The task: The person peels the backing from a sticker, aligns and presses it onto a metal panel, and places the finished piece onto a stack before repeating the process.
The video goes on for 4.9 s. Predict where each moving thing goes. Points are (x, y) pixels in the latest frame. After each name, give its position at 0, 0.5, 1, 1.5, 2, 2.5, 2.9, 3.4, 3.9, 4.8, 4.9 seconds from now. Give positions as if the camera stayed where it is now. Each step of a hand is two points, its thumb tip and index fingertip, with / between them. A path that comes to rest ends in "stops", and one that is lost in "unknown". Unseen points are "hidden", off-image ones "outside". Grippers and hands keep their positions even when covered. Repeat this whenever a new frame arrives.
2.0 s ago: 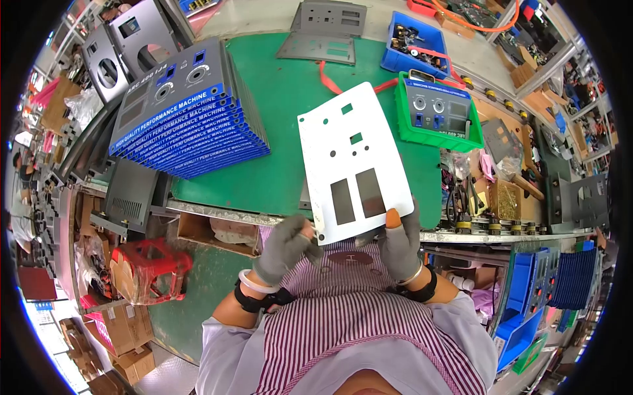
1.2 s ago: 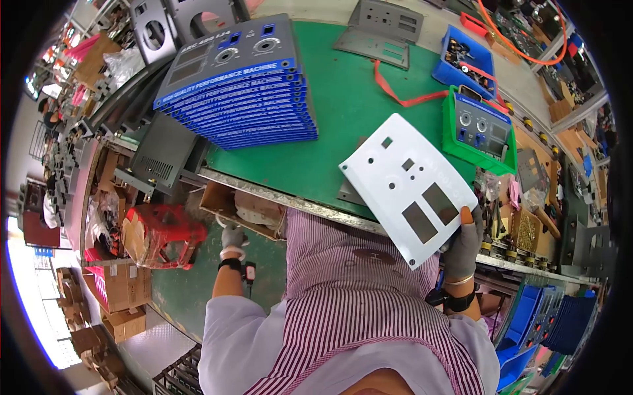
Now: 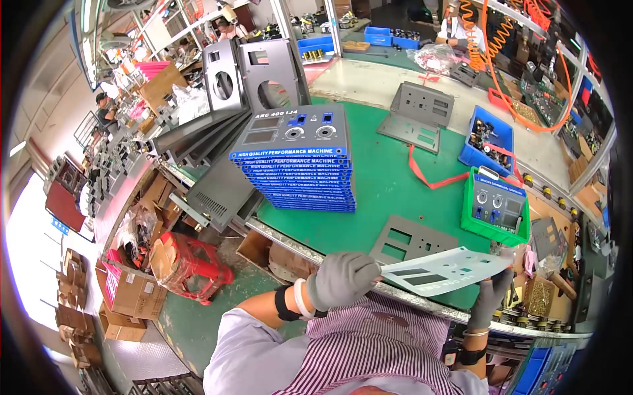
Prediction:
ARC 400 faceplate sticker: (445, 270) (439, 254) (425, 263) (419, 257) stops
left hand: (377, 278)/(372, 273) (381, 260)/(375, 254) (379, 266)/(375, 263) (376, 250)/(369, 251) stops
right hand: (485, 271)/(494, 258) (477, 275)/(477, 275) (467, 277)/(467, 280) (458, 270)/(459, 270) (455, 266)/(458, 265) stops

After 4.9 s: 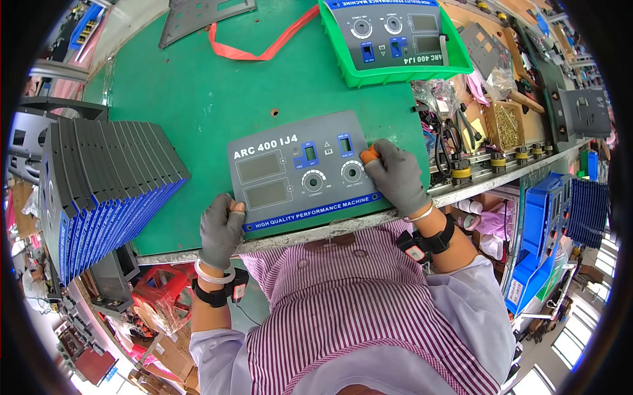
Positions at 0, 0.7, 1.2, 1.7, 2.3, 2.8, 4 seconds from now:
ARC 400 faceplate sticker: (303, 173) (300, 175) (298, 176) (295, 174) (297, 178) (37, 264) (49, 213)
gray metal panel with cutouts: (303, 173) (303, 173) (303, 173) (303, 173) (298, 177) (35, 271) (51, 213)
left hand: (240, 205)/(235, 213) (244, 207)/(234, 208) (238, 214)/(225, 204) (311, 194)/(296, 159) (259, 232)/(235, 210) (71, 350)/(55, 332) (211, 280)/(196, 277)
right hand: (367, 158)/(374, 150) (365, 158)/(373, 154) (370, 157)/(387, 147) (314, 188)/(296, 159) (366, 207)/(378, 169) (110, 331)/(28, 254) (248, 276)/(215, 268)

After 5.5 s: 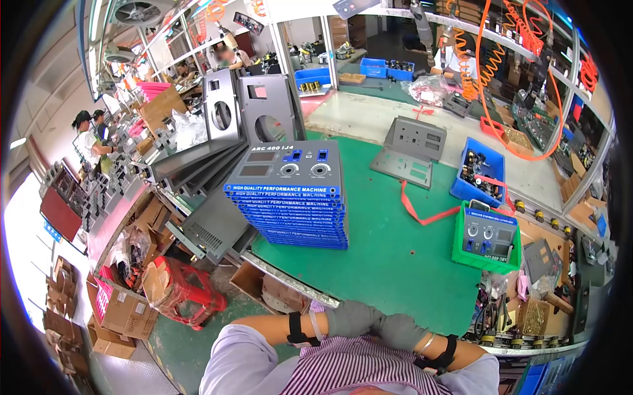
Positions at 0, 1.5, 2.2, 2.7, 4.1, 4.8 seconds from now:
gray metal panel with cutouts: (402, 168) (399, 162) (403, 159) (415, 238) (424, 285) (416, 291)
ARC 400 faceplate sticker: (489, 236) (489, 236) (489, 236) (489, 236) (492, 230) (440, 269)
left hand: (368, 326)/(370, 318) (335, 286)/(336, 276) (334, 286)/(335, 277) (380, 280)/(386, 278) (393, 316)/(413, 289) (415, 308)/(411, 308)
right hand: (371, 340)/(379, 328) (423, 188)/(422, 185) (424, 169)/(428, 168) (456, 253)/(452, 250) (501, 229)/(506, 215) (448, 283)/(465, 260)

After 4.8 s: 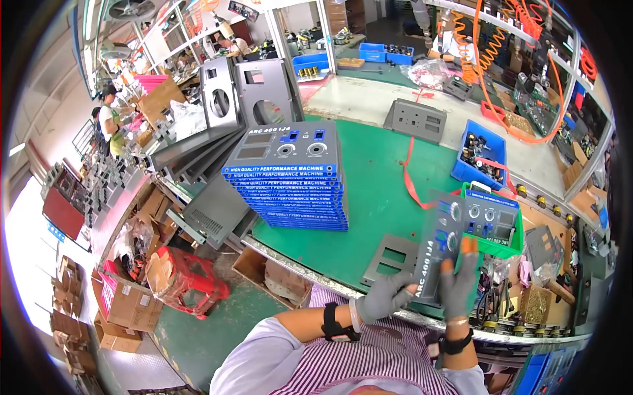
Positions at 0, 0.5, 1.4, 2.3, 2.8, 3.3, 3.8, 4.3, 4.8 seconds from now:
ARC 400 faceplate sticker: (440, 249) (405, 248) (400, 250) (384, 268) (398, 278) (417, 250) (420, 247) (402, 256) (413, 257)
white backing sheet with cutouts: hidden (404, 249) (400, 250) (384, 268) (367, 288) (259, 307) (285, 288) hidden hidden
left hand: (416, 289)/(412, 289) (424, 300)/(419, 300) (420, 298)/(419, 301) (404, 291)/(401, 285) (337, 284)/(344, 278) (247, 312)/(246, 310) (280, 282)/(278, 281) (373, 310)/(372, 294) (377, 304)/(375, 307)
right hand: (449, 264)/(466, 241) (429, 287)/(408, 297) (421, 290)/(411, 302) (419, 292)/(422, 275) (448, 280)/(441, 285) (465, 261)/(456, 261) (453, 270)/(448, 263) (426, 283)/(423, 272) (433, 285)/(428, 276)

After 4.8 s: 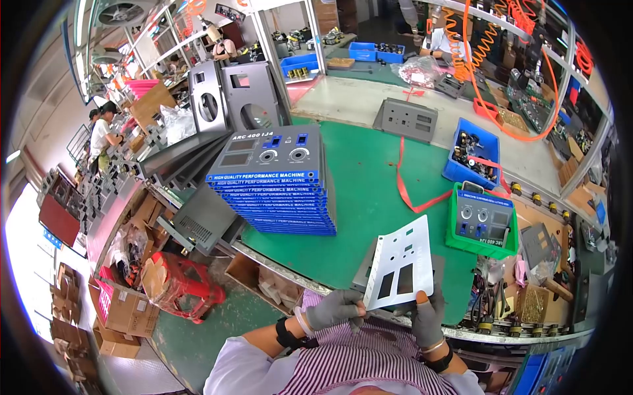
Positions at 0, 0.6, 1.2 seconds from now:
ARC 400 faceplate sticker: (400, 264) (383, 267) (410, 257)
white backing paper strip: (373, 274) (339, 291) (232, 289)
left hand: (364, 310)/(363, 313) (319, 292)/(324, 295) (264, 295)/(262, 298)
right hand: (421, 292)/(417, 282) (422, 296)/(417, 291) (449, 282)/(444, 270)

